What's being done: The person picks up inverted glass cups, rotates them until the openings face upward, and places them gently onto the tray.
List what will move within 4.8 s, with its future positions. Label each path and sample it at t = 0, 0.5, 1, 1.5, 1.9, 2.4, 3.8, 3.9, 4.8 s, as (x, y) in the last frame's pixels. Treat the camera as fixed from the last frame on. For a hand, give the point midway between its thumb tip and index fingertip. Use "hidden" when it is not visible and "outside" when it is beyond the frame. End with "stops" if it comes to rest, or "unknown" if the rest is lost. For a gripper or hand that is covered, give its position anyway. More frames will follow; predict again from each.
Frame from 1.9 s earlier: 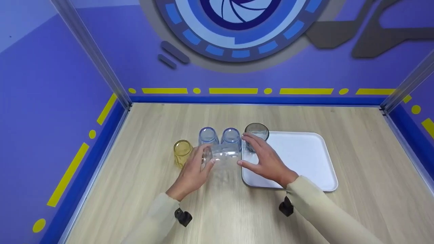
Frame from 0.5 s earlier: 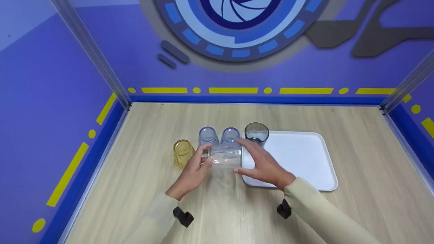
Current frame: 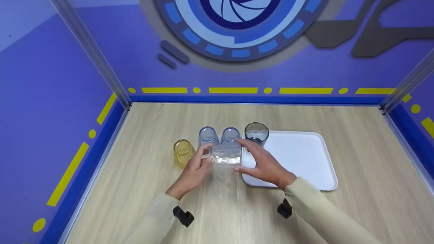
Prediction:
clear glass cup: (225, 156) (226, 156) (226, 156) (228, 156) (229, 155) (232, 154) (241, 156) (242, 156) (250, 160)
right hand: (237, 156) (237, 157) (236, 157) (239, 156) (241, 154) (243, 153) (249, 154) (249, 154) (252, 157)

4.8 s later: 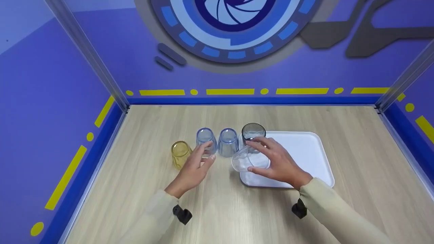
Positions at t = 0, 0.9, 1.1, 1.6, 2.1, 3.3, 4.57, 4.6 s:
clear glass cup: (248, 160) (254, 163) stops

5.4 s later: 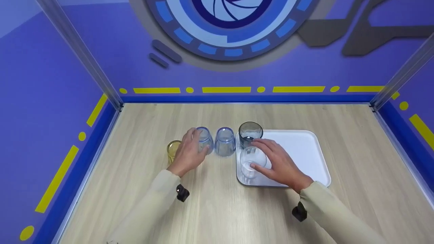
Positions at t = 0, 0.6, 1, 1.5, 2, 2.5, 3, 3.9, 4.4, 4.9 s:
left hand: (208, 140) (208, 138) (207, 138) (208, 136) (209, 136) (209, 135) (209, 135) (208, 133) stops
right hand: (253, 157) (257, 153) (258, 153) (260, 152) (262, 149) stops

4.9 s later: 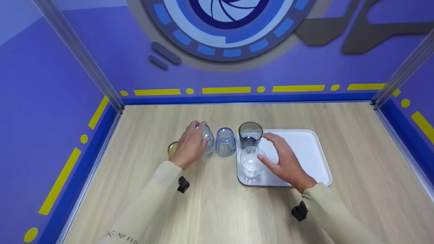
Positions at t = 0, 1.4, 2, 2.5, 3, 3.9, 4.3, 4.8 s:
blue glass cup: (206, 138) (208, 134) (209, 133) (212, 132) (213, 131) (215, 130) (216, 130) (219, 130)
left hand: (210, 132) (212, 128) (213, 127) (215, 126) (216, 125) (216, 124) (218, 124) (221, 124)

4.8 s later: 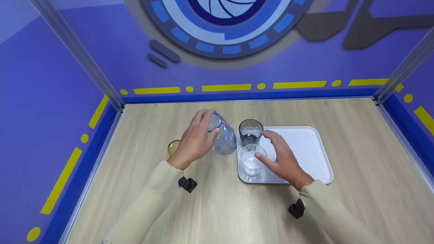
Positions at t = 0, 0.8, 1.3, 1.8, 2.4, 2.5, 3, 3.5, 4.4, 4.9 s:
blue glass cup: (219, 128) (226, 129) (231, 131) (237, 133) (241, 134) (242, 134) (245, 135) (248, 135) (252, 135) (255, 133)
left hand: (221, 122) (225, 123) (229, 123) (231, 123) (234, 123) (234, 124) (236, 125) (237, 126) (239, 125) (241, 123)
right hand: (261, 146) (259, 146) (260, 145) (258, 145) (256, 144) (257, 143) (259, 142) (261, 141) (264, 141) (267, 139)

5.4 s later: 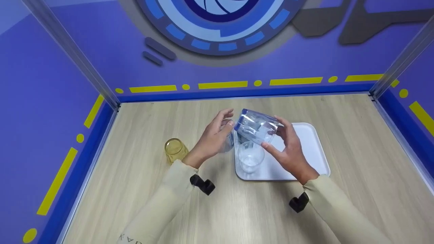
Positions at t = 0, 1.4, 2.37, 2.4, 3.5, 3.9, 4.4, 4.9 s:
blue glass cup: (258, 127) (270, 123) (274, 122) (274, 122) (277, 123) (277, 123) stops
left hand: (235, 118) (230, 119) (228, 123) (228, 124) (230, 129) stops
right hand: (270, 133) (283, 130) (286, 130) stops

